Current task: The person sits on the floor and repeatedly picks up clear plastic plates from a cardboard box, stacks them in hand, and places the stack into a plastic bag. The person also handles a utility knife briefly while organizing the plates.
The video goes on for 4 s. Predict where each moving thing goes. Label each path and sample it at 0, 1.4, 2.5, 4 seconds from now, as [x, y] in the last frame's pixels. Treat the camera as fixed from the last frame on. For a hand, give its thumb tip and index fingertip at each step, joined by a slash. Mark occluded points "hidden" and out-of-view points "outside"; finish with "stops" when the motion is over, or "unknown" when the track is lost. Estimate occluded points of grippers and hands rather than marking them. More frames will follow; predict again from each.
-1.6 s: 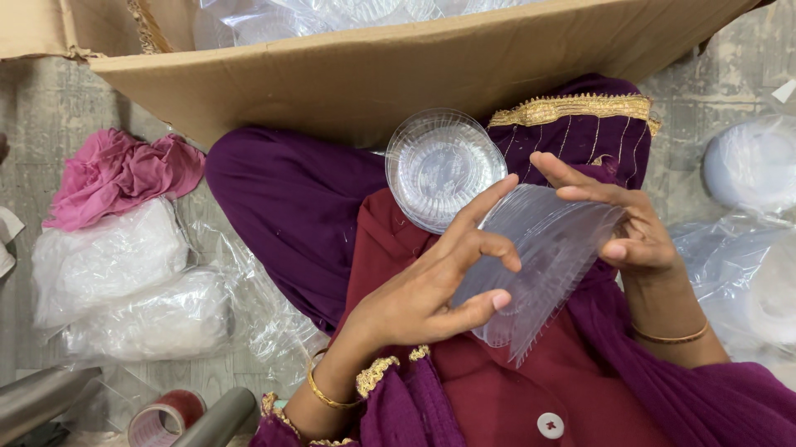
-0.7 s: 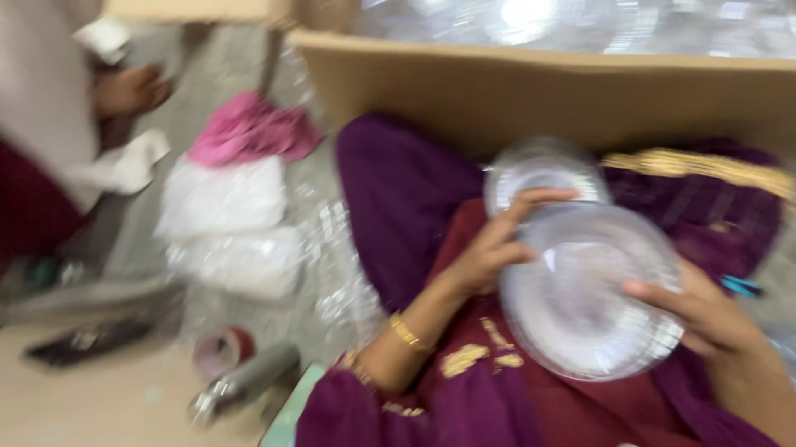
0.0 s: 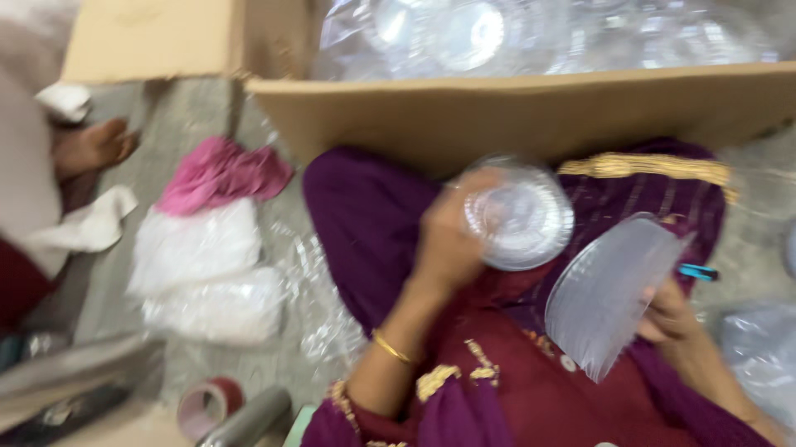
thick stack of clear plastic plates: [612, 296] [597, 274] [595, 265] [639, 290]
thin stack of clear plastic plates: [516, 215] [505, 199] [546, 194] [546, 194]
clear plastic bag: hidden hidden [541, 224] [503, 231]
left hand: [493, 216]/[495, 189] [461, 175]/[455, 179] [450, 175]/[455, 211] [408, 180]/[426, 192]
right hand: [629, 303]/[618, 262] [630, 264]/[616, 238] [639, 275]/[676, 255] [626, 218]/[616, 221]

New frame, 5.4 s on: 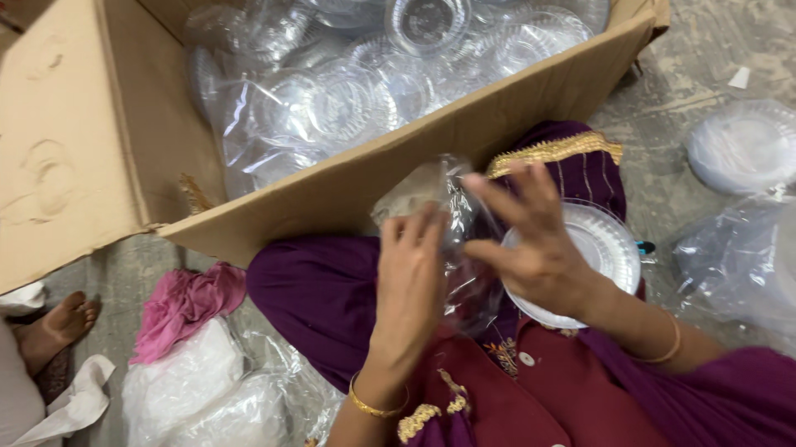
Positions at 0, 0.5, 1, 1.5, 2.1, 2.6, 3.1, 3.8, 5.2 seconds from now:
thick stack of clear plastic plates: [573, 264] [573, 264] [573, 264] [573, 264] [573, 264] [573, 264] [596, 269] [685, 294] [630, 274]
clear plastic bag: [442, 242] [454, 228] [454, 232] [462, 224] [434, 221] [474, 204] [537, 172] [542, 170] [581, 205]
left hand: [423, 259]/[437, 218] [443, 301]/[453, 267] [416, 243]/[396, 215] [435, 282]/[423, 214] [435, 307]/[395, 237] [489, 256]/[420, 214] [554, 256]/[510, 201] [535, 209]/[533, 172] [541, 273]/[549, 255]
right hand: [495, 240]/[494, 239] [495, 269]/[481, 257] [511, 284]/[486, 270] [521, 214]/[515, 182] [443, 278]/[412, 228] [602, 199]/[596, 157] [645, 246]/[617, 230] [723, 291]/[716, 256] [670, 266]/[667, 224]

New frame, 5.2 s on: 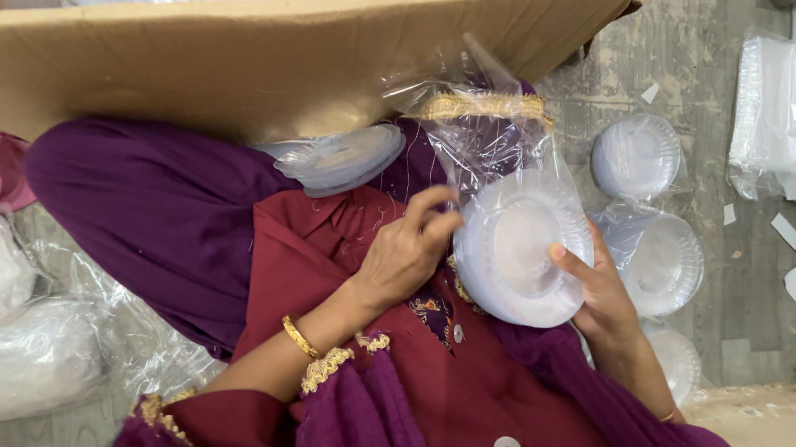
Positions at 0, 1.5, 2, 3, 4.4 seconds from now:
thick stack of clear plastic plates: [522, 251] [398, 243] [425, 185] [553, 125] [623, 162]
clear plastic bag: [500, 174] [382, 224] [432, 186] [541, 137] [615, 163]
left hand: [446, 235]/[460, 219] [449, 178]/[454, 172] [547, 302]/[563, 289] [454, 234]/[483, 229] [306, 163]/[323, 146]
right hand: [554, 250]/[560, 211] [407, 242]/[440, 205] [468, 222]/[466, 201] [567, 160]/[555, 154] [605, 170]/[618, 189]

